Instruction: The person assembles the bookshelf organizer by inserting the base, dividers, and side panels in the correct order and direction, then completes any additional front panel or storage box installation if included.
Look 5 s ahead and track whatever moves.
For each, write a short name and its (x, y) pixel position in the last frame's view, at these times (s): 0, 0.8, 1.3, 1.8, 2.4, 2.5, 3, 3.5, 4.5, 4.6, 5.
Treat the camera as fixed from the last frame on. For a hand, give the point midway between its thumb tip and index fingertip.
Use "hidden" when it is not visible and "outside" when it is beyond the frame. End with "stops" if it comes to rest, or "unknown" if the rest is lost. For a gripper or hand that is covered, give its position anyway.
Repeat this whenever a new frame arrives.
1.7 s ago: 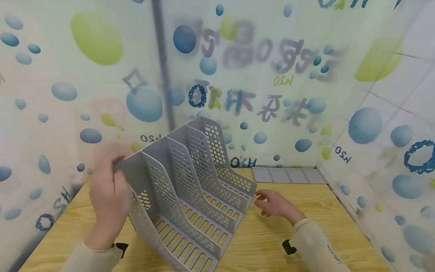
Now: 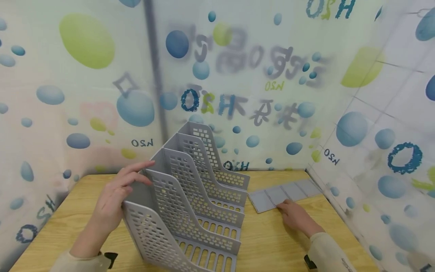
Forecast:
long gray front panel: (284, 195) (257, 223) (252, 218) (244, 211) (240, 197) (240, 197) (241, 194) (241, 191) (232, 190) (232, 188) (229, 187)
left hand: (135, 185) (131, 188) (140, 202) (148, 165) (157, 161) stops
right hand: (275, 210) (262, 236) (258, 217) (240, 201) (246, 187) (246, 186) (247, 186) (244, 184) (238, 188) (238, 189) (237, 193)

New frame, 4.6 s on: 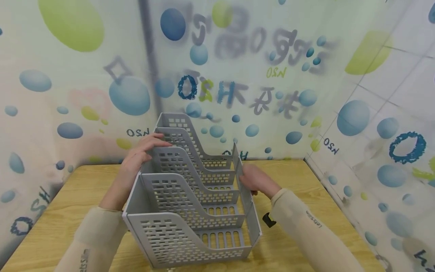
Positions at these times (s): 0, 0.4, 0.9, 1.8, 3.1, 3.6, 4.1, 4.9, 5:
gray plastic file organizer with dividers: (186, 198) (186, 198) (186, 198) (187, 199) (187, 199) (189, 198) (188, 193) (203, 186) (204, 186)
long gray front panel: (245, 190) (243, 190) (242, 196) (243, 199) (241, 200) (242, 201) (244, 206) (233, 234) (232, 237)
left hand: (156, 151) (156, 151) (156, 151) (156, 152) (156, 151) (138, 179) (138, 158) (153, 194) (158, 199)
right hand: (238, 180) (237, 184) (234, 181) (227, 165) (226, 169) (233, 169) (244, 167) (263, 200) (263, 204)

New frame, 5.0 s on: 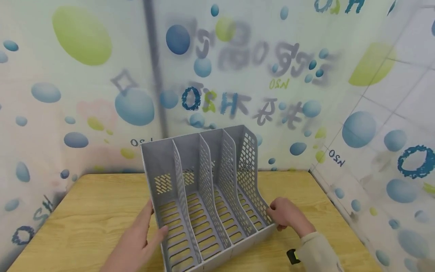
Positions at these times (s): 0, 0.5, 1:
gray plastic file organizer with dividers: (206, 196) (207, 191) (206, 178)
long gray front panel: (233, 251) (213, 248) (205, 227)
left hand: (158, 209) (160, 206) (164, 185)
right hand: (266, 216) (259, 221) (251, 208)

